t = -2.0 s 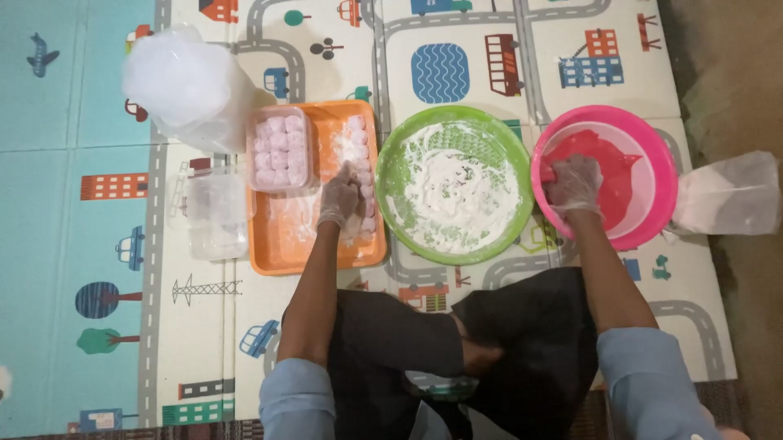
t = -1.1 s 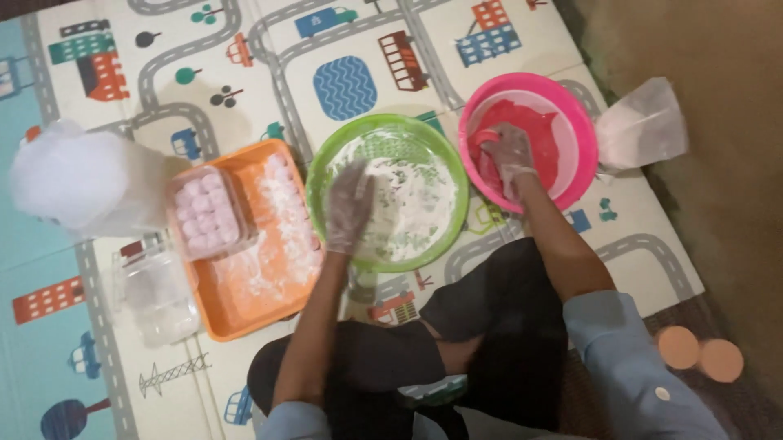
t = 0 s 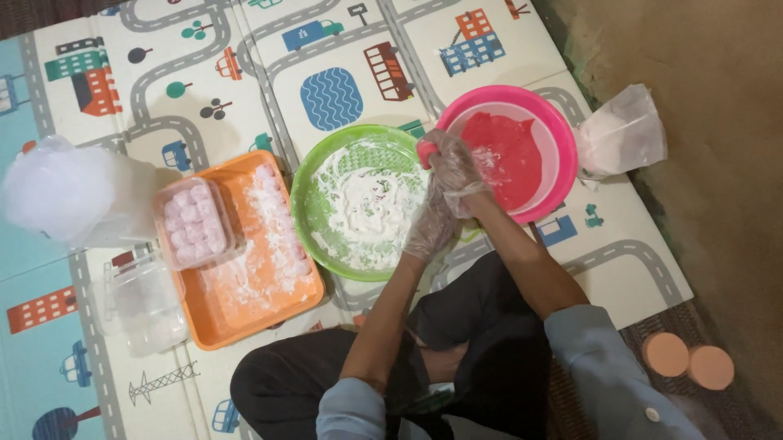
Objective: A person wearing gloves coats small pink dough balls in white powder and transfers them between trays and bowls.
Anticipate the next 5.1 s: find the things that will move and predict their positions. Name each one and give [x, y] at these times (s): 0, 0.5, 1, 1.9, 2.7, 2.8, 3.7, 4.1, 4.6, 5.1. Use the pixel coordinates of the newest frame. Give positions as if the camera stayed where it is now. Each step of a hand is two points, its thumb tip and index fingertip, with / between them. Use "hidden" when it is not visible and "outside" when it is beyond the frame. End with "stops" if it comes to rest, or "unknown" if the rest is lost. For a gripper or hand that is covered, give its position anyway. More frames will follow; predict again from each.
pink dough ball: [426, 150] [320, 157] [347, 210] [348, 225] [357, 222] [355, 223] [351, 224] [350, 225] [358, 224] [359, 225]
left hand: [455, 191]/[447, 169] [425, 199]/[426, 184] [339, 207]/[338, 187] [345, 222]/[347, 209] [353, 219]/[359, 211] [344, 221]/[352, 218] [329, 221]/[350, 210] [310, 220]/[334, 205] [333, 221]/[353, 206] [358, 229]/[359, 223]
right hand: [426, 159]/[417, 160] [325, 160]/[304, 150] [350, 207]/[341, 160] [350, 240]/[340, 216] [357, 221]/[355, 217] [359, 221]/[355, 216] [364, 250]/[353, 237] [353, 235]/[344, 212] [364, 222]/[354, 201] [355, 234]/[356, 227]

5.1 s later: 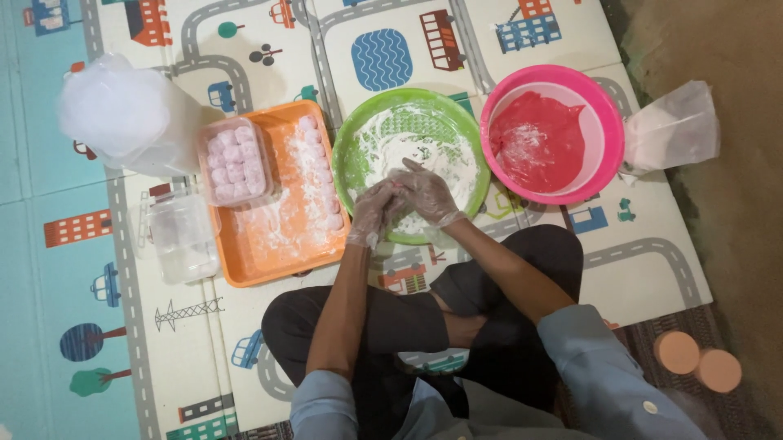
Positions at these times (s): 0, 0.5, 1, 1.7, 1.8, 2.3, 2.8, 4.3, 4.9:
left hand: [393, 188]/[394, 182] [393, 180]/[397, 185] [392, 181]/[390, 176] [393, 184]/[392, 177] [394, 181]/[394, 175] [405, 184]/[401, 177] [396, 177]/[397, 179] [375, 180]/[377, 174] [375, 178]/[378, 174]
right hand: [391, 191]/[393, 185] [397, 183]/[396, 180] [399, 186]/[392, 166] [401, 183]/[403, 178] [399, 188]/[398, 177] [403, 179]/[406, 187] [398, 181]/[398, 174] [405, 169]/[395, 152] [411, 187]/[415, 182]

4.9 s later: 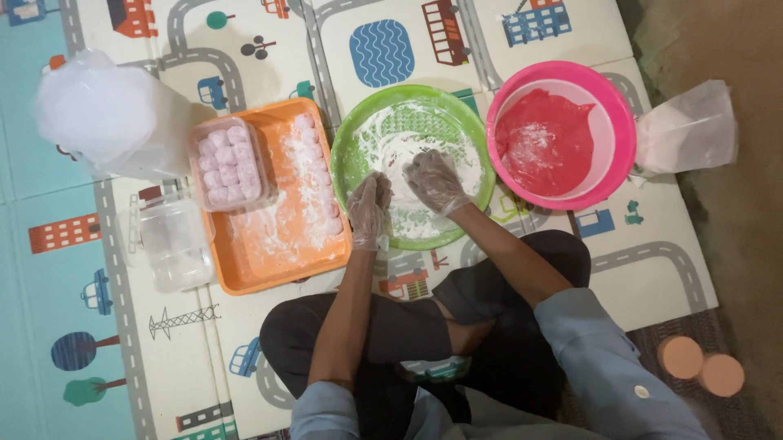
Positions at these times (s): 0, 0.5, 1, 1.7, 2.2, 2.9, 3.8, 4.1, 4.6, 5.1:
left hand: [372, 177]/[376, 173] [374, 178]/[380, 175] [371, 179]/[378, 176] [371, 179]/[378, 174] [369, 179]/[378, 175] [372, 177]/[379, 174] [387, 178]/[384, 178] [379, 164]/[371, 161] [302, 134]/[295, 124] [324, 124]/[315, 112]
right hand: [410, 185]/[414, 180] [399, 187]/[396, 175] [400, 190]/[399, 181] [405, 192]/[406, 185] [403, 190]/[400, 182] [398, 194]/[397, 184] [398, 184]/[392, 175] [386, 167]/[384, 166] [435, 130]/[432, 126] [497, 113]/[494, 111]

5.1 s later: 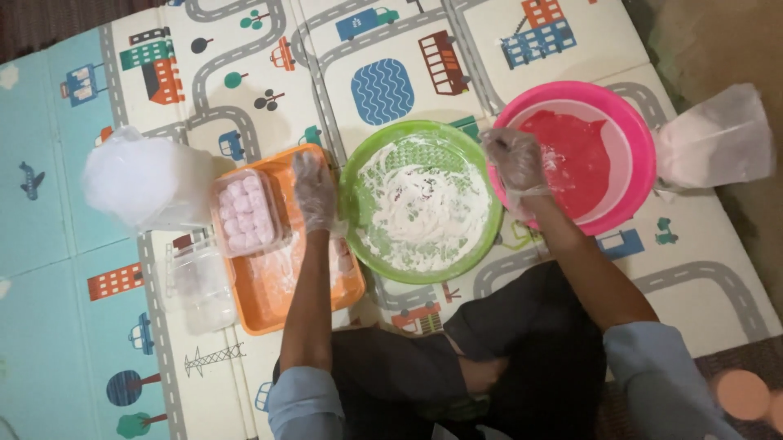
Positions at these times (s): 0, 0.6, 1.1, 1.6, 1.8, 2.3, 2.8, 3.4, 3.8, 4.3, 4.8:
pink dough ball: hidden hidden hidden [491, 162] [493, 158] [471, 161] [447, 170] [419, 191] [413, 223] [390, 229] [412, 219]
left hand: [322, 163]/[314, 152] [494, 202]/[484, 168] [505, 209]/[489, 162] [504, 208]/[489, 163] [504, 208]/[487, 163] [485, 194]/[483, 173] [485, 185]/[481, 168] [450, 187]/[453, 176] [402, 209]/[416, 194] [377, 214]/[390, 207] [409, 220]/[402, 211]
right hand: [479, 141]/[476, 140] [506, 181]/[509, 164] [488, 186]/[493, 155] [487, 167]/[491, 159] [482, 170]/[483, 160] [471, 166]/[464, 157] [445, 174]/[436, 161] [414, 194]/[402, 186] [411, 234]/[394, 190] [386, 247]/[376, 217] [412, 220]/[408, 215]

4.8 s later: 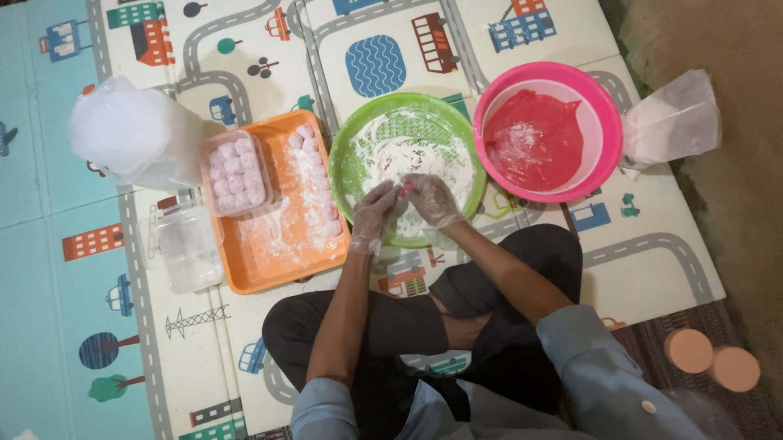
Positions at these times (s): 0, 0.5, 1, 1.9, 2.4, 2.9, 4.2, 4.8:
right hand: [402, 192]/[398, 188] [408, 193]/[407, 191] [406, 193]/[413, 196] [404, 200]/[404, 194] [416, 197]/[419, 194] [404, 194]/[404, 186] [405, 183]/[407, 179] [396, 197]/[394, 189]

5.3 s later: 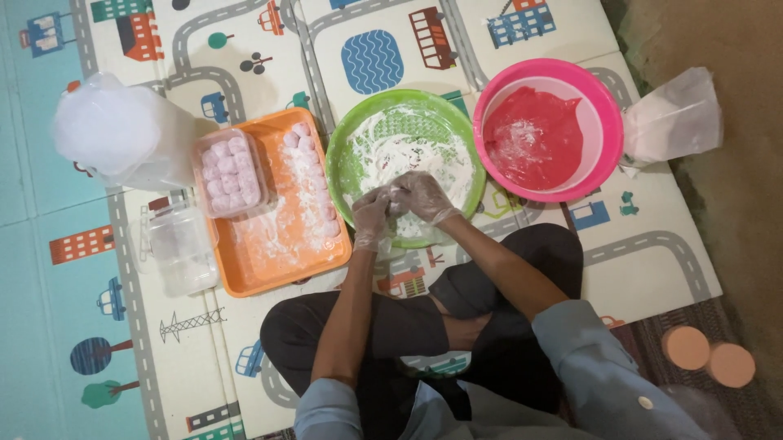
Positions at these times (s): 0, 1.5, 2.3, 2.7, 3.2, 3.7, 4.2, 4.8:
pink dough ball: [395, 202] hidden hidden [300, 145] stops
pink dough piece: hidden hidden hidden hidden [489, 135] [482, 141] [490, 134] [496, 119]
left hand: [389, 193]/[387, 189] [284, 155]/[286, 151] [324, 140]/[316, 128] [426, 138]/[420, 132] [490, 165]/[483, 163] [487, 165]/[485, 172] stops
right hand: [390, 196]/[389, 188] [409, 156]/[406, 154] [469, 125]/[464, 121] [488, 155]/[489, 120] [485, 153]/[485, 134] [482, 147]/[484, 139] [486, 140]/[479, 141] [484, 128]/[476, 122]

